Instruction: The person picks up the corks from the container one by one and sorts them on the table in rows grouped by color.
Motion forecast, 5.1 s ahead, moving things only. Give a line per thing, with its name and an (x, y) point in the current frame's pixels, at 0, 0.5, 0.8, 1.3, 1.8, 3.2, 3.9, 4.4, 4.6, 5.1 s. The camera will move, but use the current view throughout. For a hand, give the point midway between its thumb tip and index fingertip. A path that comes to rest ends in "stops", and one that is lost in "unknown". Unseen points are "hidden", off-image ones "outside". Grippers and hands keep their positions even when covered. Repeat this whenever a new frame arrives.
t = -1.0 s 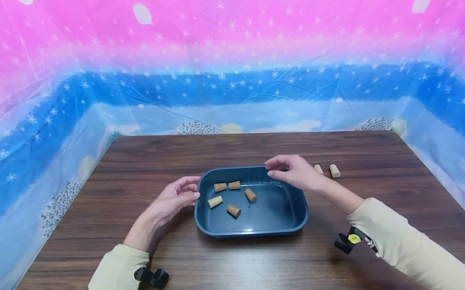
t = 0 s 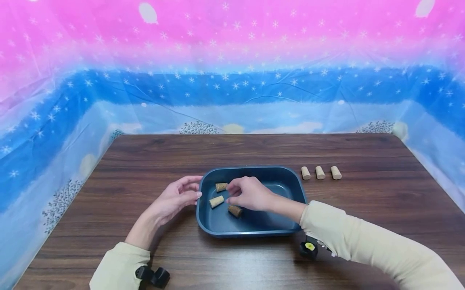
light beige cork: (217, 201) (215, 201) (213, 205) (212, 207) (210, 207) (233, 180) (267, 151) (289, 150) (296, 149) (312, 150)
right hand: (223, 194) (215, 196) (209, 200) (208, 202) (207, 204) (229, 176) (262, 151) (282, 150) (289, 150) (304, 149)

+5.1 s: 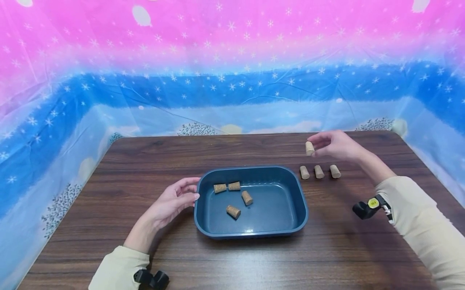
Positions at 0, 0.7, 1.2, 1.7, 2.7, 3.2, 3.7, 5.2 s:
light beige cork: (310, 149) (332, 155) (347, 162) (353, 169) stops
right hand: (302, 148) (322, 154) (336, 160) (342, 168) (343, 169) (342, 168) (344, 166) (289, 161)

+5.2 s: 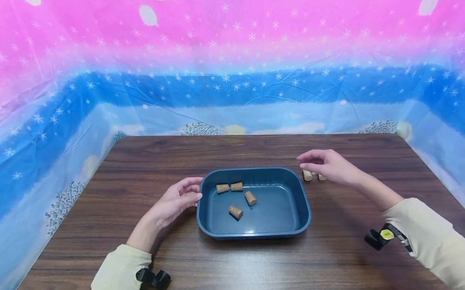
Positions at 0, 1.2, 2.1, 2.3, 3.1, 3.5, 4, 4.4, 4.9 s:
brown cork: (251, 198) (251, 198) (251, 199) (252, 198) (265, 174) (279, 170) (295, 175) (307, 176) (313, 189)
right hand: (292, 162) (249, 191) (244, 196) (245, 195) (257, 173) (271, 168) (287, 173) (298, 175) (304, 186)

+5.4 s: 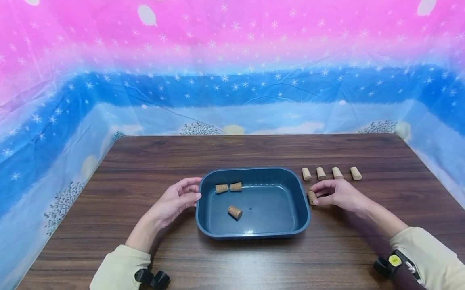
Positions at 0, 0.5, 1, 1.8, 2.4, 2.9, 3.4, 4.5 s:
right hand: (303, 193) (303, 195) (303, 194) (309, 183) (295, 174) (264, 178) (242, 190) (228, 208)

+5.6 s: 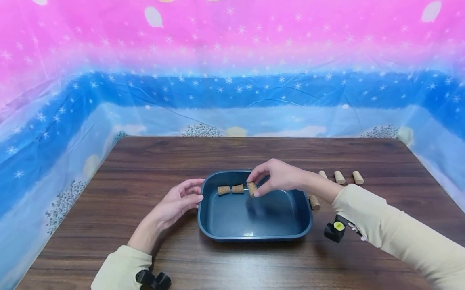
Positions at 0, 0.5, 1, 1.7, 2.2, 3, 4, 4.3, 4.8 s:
brown cork: (252, 189) (275, 179) (298, 175) (322, 184) (327, 193) (329, 202) stops
right hand: (246, 187) (268, 177) (291, 172) (313, 180) (318, 189) (319, 197) (320, 197) (323, 196) (331, 185)

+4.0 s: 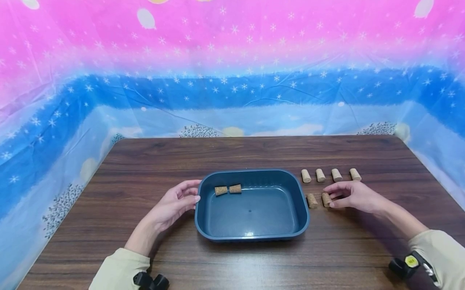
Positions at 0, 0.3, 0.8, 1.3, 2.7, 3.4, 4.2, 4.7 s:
brown cork: (235, 188) (235, 188) (235, 188) (235, 188) (235, 188) (234, 190) (238, 200) (238, 202)
right hand: (317, 195) (321, 195) (327, 183) (308, 172) (236, 179) (231, 192) (232, 198) (231, 199)

